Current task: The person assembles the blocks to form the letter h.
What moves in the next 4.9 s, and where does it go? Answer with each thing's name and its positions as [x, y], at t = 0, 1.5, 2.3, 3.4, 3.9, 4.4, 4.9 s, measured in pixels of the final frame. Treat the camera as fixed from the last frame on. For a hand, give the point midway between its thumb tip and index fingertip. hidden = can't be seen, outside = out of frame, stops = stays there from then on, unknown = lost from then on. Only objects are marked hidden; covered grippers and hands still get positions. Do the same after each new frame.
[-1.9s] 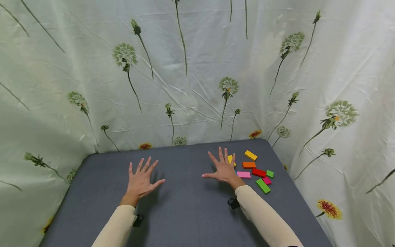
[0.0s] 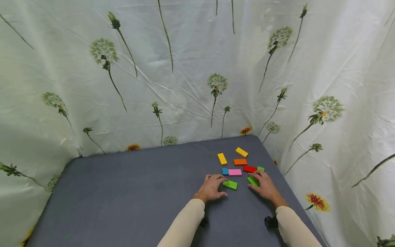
long green block: [230, 185] [232, 185] [221, 180] [159, 188] [152, 200] [153, 203] [151, 203]
left hand: [226, 189] [229, 186] [219, 181] [157, 189] [148, 200] [152, 203] [151, 207]

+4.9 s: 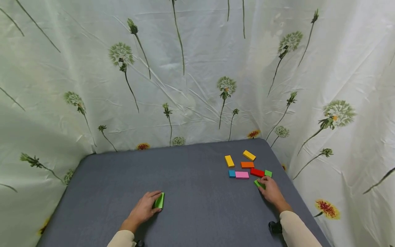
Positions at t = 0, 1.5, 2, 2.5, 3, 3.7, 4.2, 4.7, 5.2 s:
long green block: [260, 185] [260, 185] [260, 185] [260, 185] [261, 185] [260, 186] [257, 186] [233, 178] [203, 172]
right hand: [258, 186] [257, 187] [258, 187] [257, 187] [257, 186] [259, 190] [256, 188] [231, 180] [199, 173]

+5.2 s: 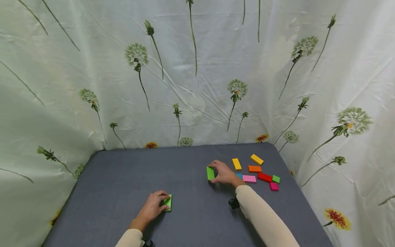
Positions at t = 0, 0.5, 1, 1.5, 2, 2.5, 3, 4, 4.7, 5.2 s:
long green block: [210, 174] [188, 175] [174, 183] [171, 185] [169, 187] stops
right hand: [207, 175] [183, 177] [170, 185] [167, 185] [165, 187] [165, 188] [165, 188] [173, 181] [229, 162] [232, 166]

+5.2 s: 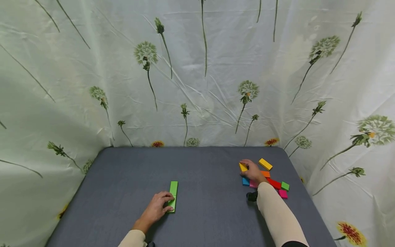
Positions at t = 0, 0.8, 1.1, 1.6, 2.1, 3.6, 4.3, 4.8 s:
yellow block: [243, 167] [243, 168] [239, 166] [220, 166] [197, 166] [175, 175] stops
right hand: [239, 169] [242, 171] [239, 169] [219, 168] [195, 169] [173, 176] stops

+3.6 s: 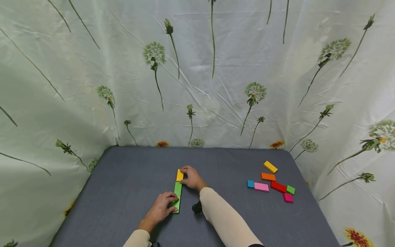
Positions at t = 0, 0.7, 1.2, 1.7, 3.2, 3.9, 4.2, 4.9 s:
right hand: [177, 177] [177, 176] [177, 176] [194, 170] [268, 177] stops

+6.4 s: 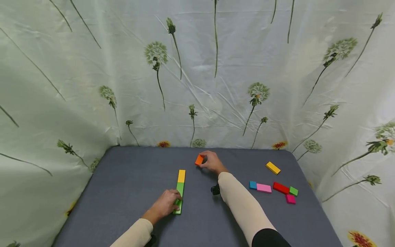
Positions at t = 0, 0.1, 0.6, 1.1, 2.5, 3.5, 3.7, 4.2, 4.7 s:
orange block: [199, 160] [195, 160] [184, 163] stops
right hand: [198, 161] [194, 160] [182, 163] [181, 166] [188, 166] [253, 171] [262, 176] [275, 186] [278, 189]

